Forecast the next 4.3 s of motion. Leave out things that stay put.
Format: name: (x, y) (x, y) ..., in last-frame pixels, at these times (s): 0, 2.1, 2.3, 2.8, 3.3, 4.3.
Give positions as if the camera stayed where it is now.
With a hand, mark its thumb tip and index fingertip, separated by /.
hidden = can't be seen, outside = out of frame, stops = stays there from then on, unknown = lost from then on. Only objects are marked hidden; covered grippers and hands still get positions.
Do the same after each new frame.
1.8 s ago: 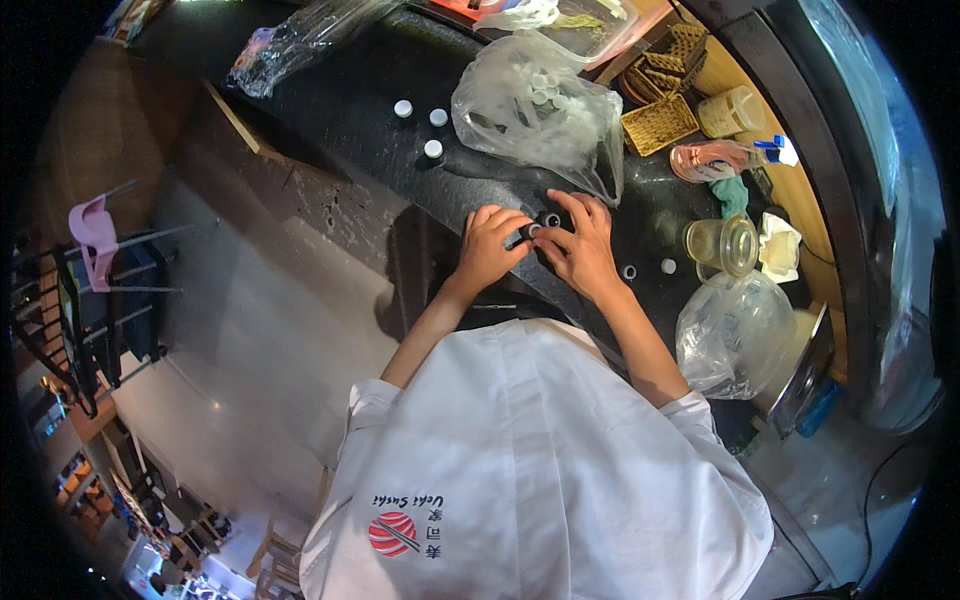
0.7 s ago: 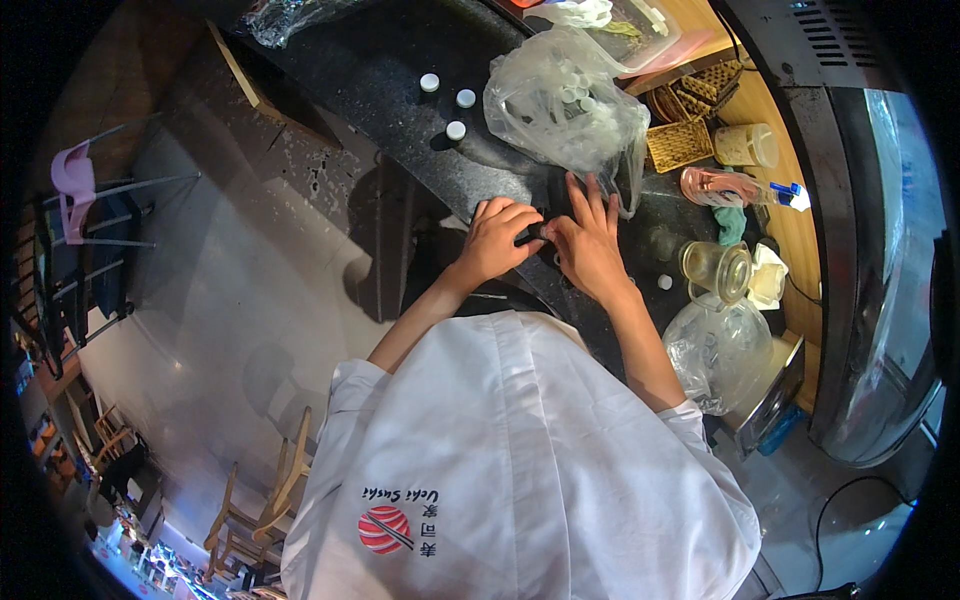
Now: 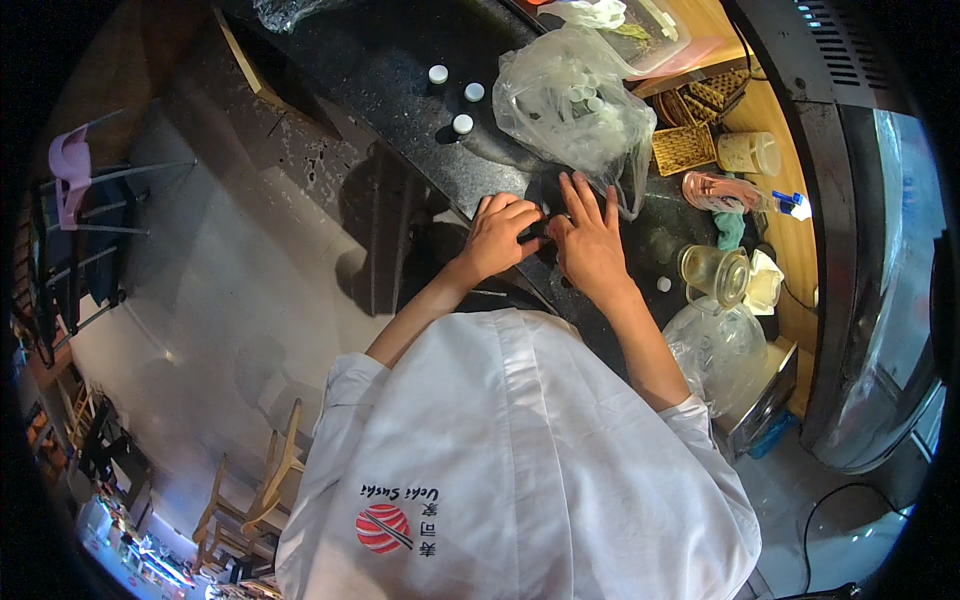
small dark sauce bottle: (534, 229) (555, 240) (552, 241) (550, 237) (552, 236) (524, 224)
right hand: (556, 232)/(558, 226) (574, 252)/(564, 237) (571, 251)/(564, 237) (568, 242)/(564, 231) (570, 242)/(563, 230) (617, 175)/(621, 165)

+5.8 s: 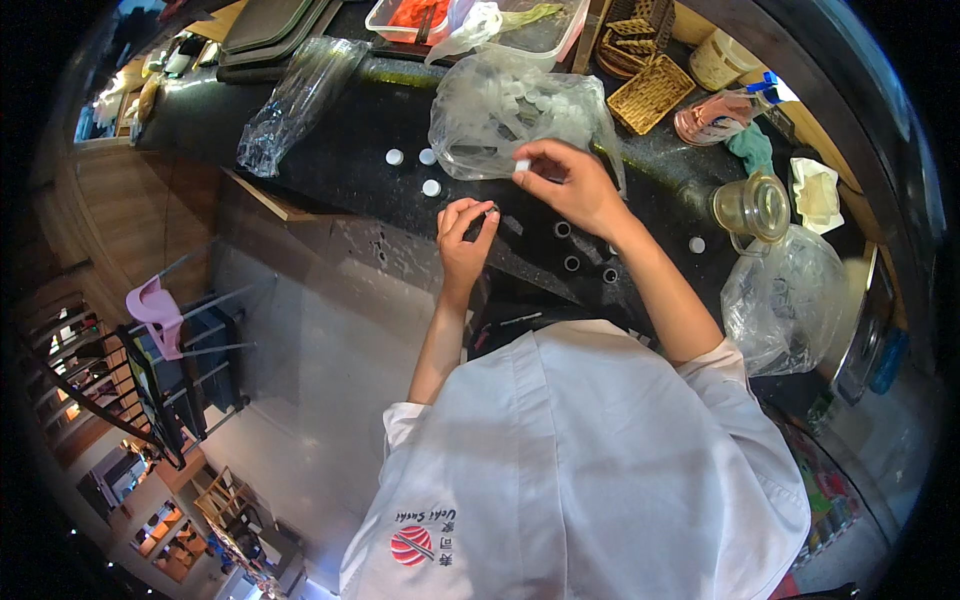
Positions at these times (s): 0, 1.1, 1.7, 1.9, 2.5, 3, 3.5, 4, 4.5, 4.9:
small dark sauce bottle: (478, 223) (485, 221) (496, 220) (499, 221) (502, 226) (506, 226) (528, 221) (710, 200) (722, 204) (710, 207)
white screw cap: (522, 167) (544, 188) hidden hidden hidden hidden hidden hidden (766, 280) hidden
small translucent bottle stopper: hidden hidden hidden hidden hidden (521, 209) (631, 270) (720, 326) hidden hidden
left hand: (495, 217)/(490, 204) (502, 219)/(490, 202) (509, 226)/(495, 203) (512, 226)/(499, 204) (514, 234)/(502, 209) (515, 232)/(504, 210) (542, 233)/(536, 207) (720, 220)/(717, 191) (732, 225)/(730, 196) (721, 222)/(718, 194)
right hand: (517, 176)/(519, 158) (540, 184)/(529, 185) (515, 217)/(510, 200) (514, 224)/(507, 205) (511, 227)/(518, 211) (522, 223)/(532, 206) (625, 279)/(639, 271) (716, 330)/(723, 327) (780, 270)/(767, 258) (774, 224)/(758, 221)

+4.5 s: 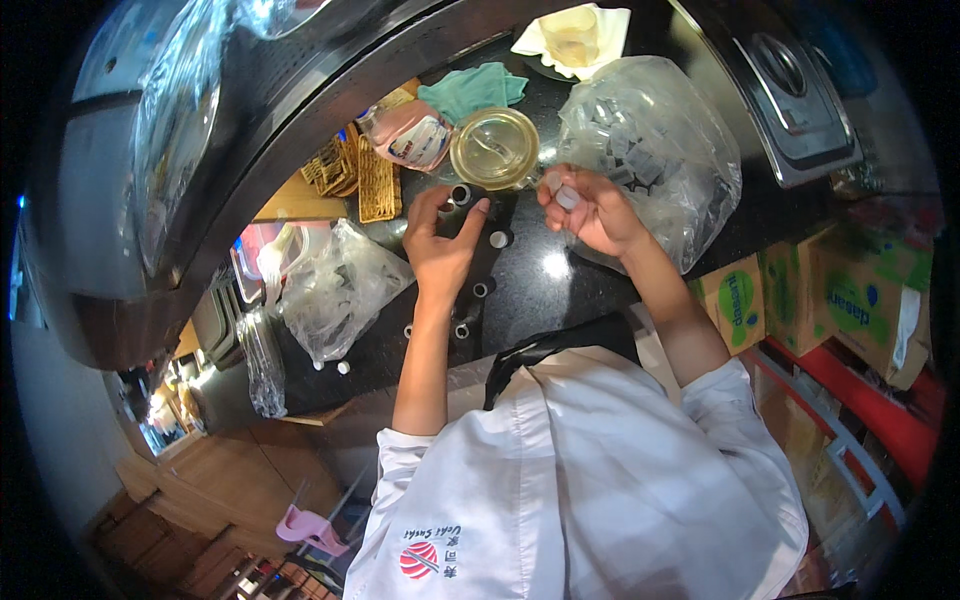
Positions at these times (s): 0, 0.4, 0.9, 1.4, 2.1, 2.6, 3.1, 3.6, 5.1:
small dark sauce bottle: (453, 208) (448, 223) (444, 202) (453, 166) (452, 153) (433, 171) (460, 149) (413, 204) (392, 350)
white screw cap: (567, 198) hidden hidden hidden hidden hidden hidden hidden (367, 352)
round clear pitcher lid: (495, 148) (495, 148) (491, 149) (552, 121) (547, 137) (501, 124) (537, 124) (491, 149) (459, 182)
left hand: (482, 205)/(455, 192) (470, 218)/(443, 206) (463, 199)/(438, 187) (469, 173)/(447, 150) (470, 162)/(449, 139) (453, 176)/(429, 159) (469, 163)/(458, 138) (435, 206)/(413, 193) (399, 350)/(380, 345)
right hand: (568, 173)/(548, 180) (521, 146)/(517, 157) (491, 150)/(507, 144) (558, 116)/(576, 110) (555, 135)/(567, 126) (503, 124)/(517, 108) (541, 122)/(557, 110) (499, 146)/(509, 135) (361, 351)/(356, 343)

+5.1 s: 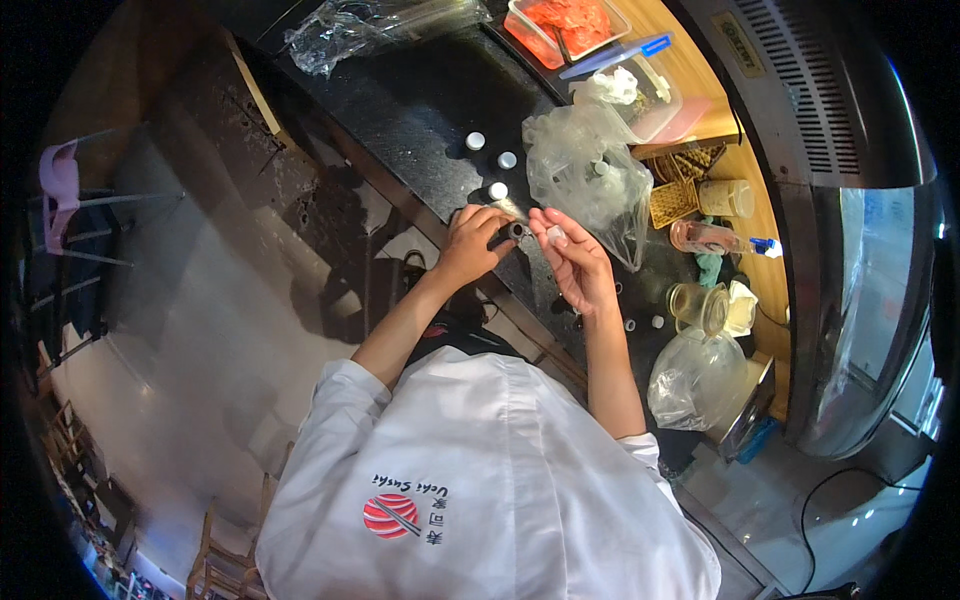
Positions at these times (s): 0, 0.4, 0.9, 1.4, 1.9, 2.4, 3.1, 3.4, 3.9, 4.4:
white screw cap: (557, 235) (600, 226) (548, 217) (456, 269) (501, 248) (494, 232) (490, 240) (488, 243) (485, 248) (557, 256)
left hand: (513, 244)/(511, 219) (511, 247)/(509, 215) (503, 256)/(498, 224) (463, 295)/(451, 262) (518, 297)/(497, 246) (470, 280)/(438, 245) (492, 271)/(457, 216) (476, 265)/(450, 219) (444, 249)/(443, 232) (513, 253)/(517, 238)
right hand: (565, 233)/(549, 211) (617, 225)/(596, 205) (569, 209)/(544, 210) (469, 254)/(450, 258) (510, 243)/(488, 235) (508, 212)/(483, 225) (458, 223)/(419, 218) (448, 233)/(420, 227) (495, 225)/(464, 212) (580, 252)/(567, 211)

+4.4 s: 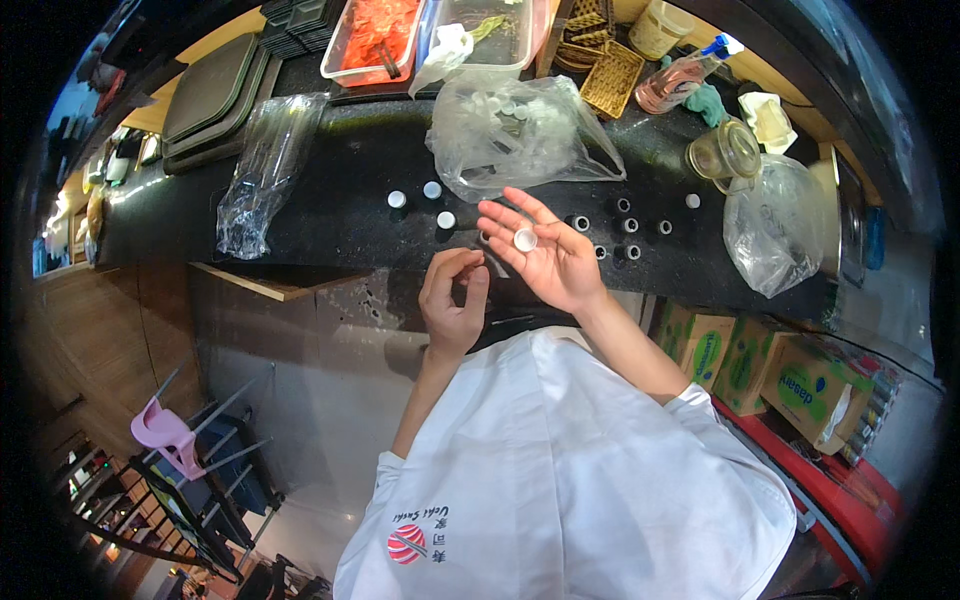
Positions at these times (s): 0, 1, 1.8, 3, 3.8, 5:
small dark sauce bottle: (491, 238) (491, 238) (492, 239) (497, 233) (506, 236) (509, 225)
white screw cap: (525, 238) hidden hidden hidden (518, 226) (499, 225)
left hand: (483, 269)/(476, 255) (454, 273)/(449, 260) (503, 244)/(486, 227) (506, 243)/(491, 225) (514, 243)/(496, 223) (519, 235)/(502, 214)
right hand: (539, 220)/(504, 191) (543, 102)/(534, 104) (534, 168)/(534, 158) (521, 229)/(511, 227) (517, 239)/(507, 216) (504, 232)/(496, 212)

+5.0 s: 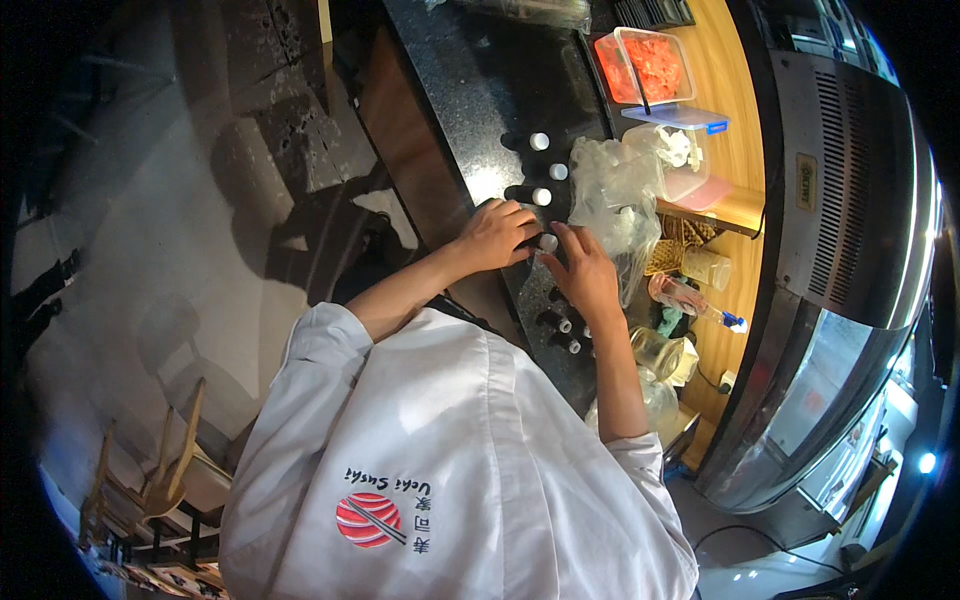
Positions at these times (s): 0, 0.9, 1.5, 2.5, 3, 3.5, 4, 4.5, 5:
small dark sauce bottle: (533, 242) (539, 243) (524, 241) (508, 250) (522, 251) (528, 254) (524, 174) hidden hidden
white screw cap: (549, 242) hidden hidden hidden hidden hidden (526, 164) hidden hidden
left hand: (526, 254)/(538, 231) (528, 256)/(535, 234) (515, 250)/(526, 234) (501, 241)/(517, 235) (514, 257)/(527, 237) (531, 230)/(549, 217) (510, 167)/(529, 158) (530, 193)/(549, 174) (667, 321)/(672, 319)
right hand: (546, 249)/(558, 233) (548, 252)/(558, 240) (536, 250)/(551, 250) (525, 249)/(531, 241) (540, 264)/(546, 259) (535, 251)/(545, 250) (514, 187)/(538, 156) (547, 245)/(573, 218) (682, 365)/(682, 358)

